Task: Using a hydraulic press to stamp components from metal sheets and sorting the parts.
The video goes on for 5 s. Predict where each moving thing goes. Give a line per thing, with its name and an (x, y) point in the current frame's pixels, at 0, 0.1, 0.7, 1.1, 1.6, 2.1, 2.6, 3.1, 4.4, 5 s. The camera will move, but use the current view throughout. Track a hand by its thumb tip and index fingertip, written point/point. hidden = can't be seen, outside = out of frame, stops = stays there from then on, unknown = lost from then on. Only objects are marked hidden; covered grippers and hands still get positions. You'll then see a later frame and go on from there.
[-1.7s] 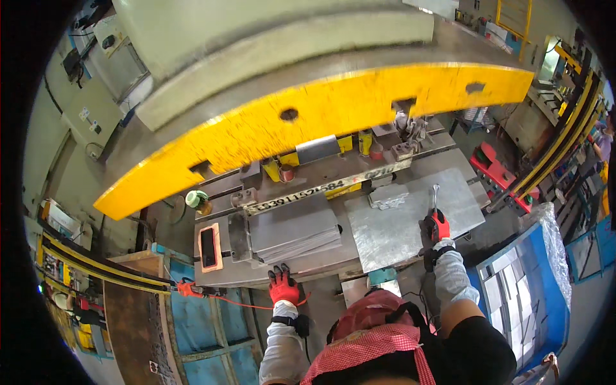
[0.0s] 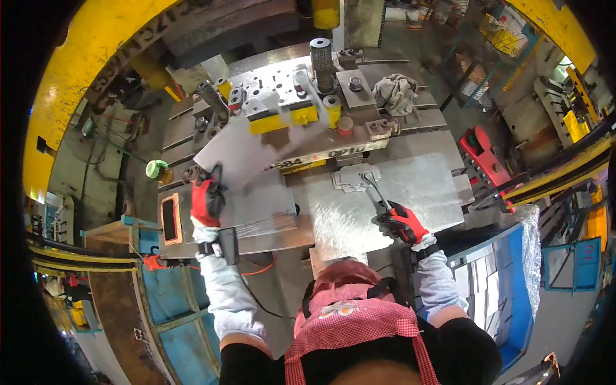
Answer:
metal pick-up wand: (378, 193) (375, 189) (309, 226) (284, 112) (280, 114) (394, 149) (421, 187) (424, 187) (426, 187) (399, 150)
metal sheet with punched cutouts: (258, 138) (261, 182) (292, 215) (280, 118) (276, 117) (284, 114) (280, 112) (280, 111) hidden (283, 126)
left hand: (218, 180)/(220, 169) (205, 182)/(208, 171) (244, 173)/(255, 163) (252, 169)/(282, 168) (266, 154)/(286, 148) (268, 151)/(290, 146) (271, 148)/(291, 145) (268, 150)/(288, 146) (268, 148)/(290, 144) (271, 177)/(287, 173)
right hand: (391, 217)/(384, 203) (387, 215)/(382, 201) (343, 252)/(329, 220) (305, 132)/(296, 134) (294, 132)/(293, 127) (389, 174)/(391, 163) (415, 199)/(412, 204) (415, 199)/(412, 203) (416, 198)/(408, 202) (385, 187)/(391, 172)

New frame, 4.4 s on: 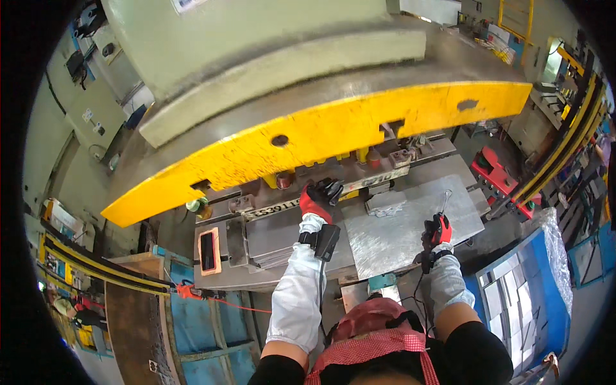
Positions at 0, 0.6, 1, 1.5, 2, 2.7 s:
metal pick-up wand: (445, 204) (417, 171) (324, 153) (401, 210) (363, 210) (345, 217)
metal sheet with punched cutouts: hidden (314, 165) (307, 188) (176, 350) hidden hidden
plain rectangular metal sheet: (272, 234) (272, 234) (272, 234) (272, 234) (272, 234) (284, 238)
small stamped metal part: hidden hidden (305, 144) (381, 199) (376, 201) (376, 201)
left hand: (307, 181)/(326, 177) (312, 204)/(325, 201) (313, 239)/(319, 237) (213, 336)/(205, 328) (250, 307)/(255, 298) (313, 255)/(318, 251)
right hand: (437, 215)/(431, 220) (410, 203)/(413, 191) (348, 179)/(341, 172) (420, 230)/(412, 224) (384, 226)/(377, 220) (376, 228)/(367, 218)

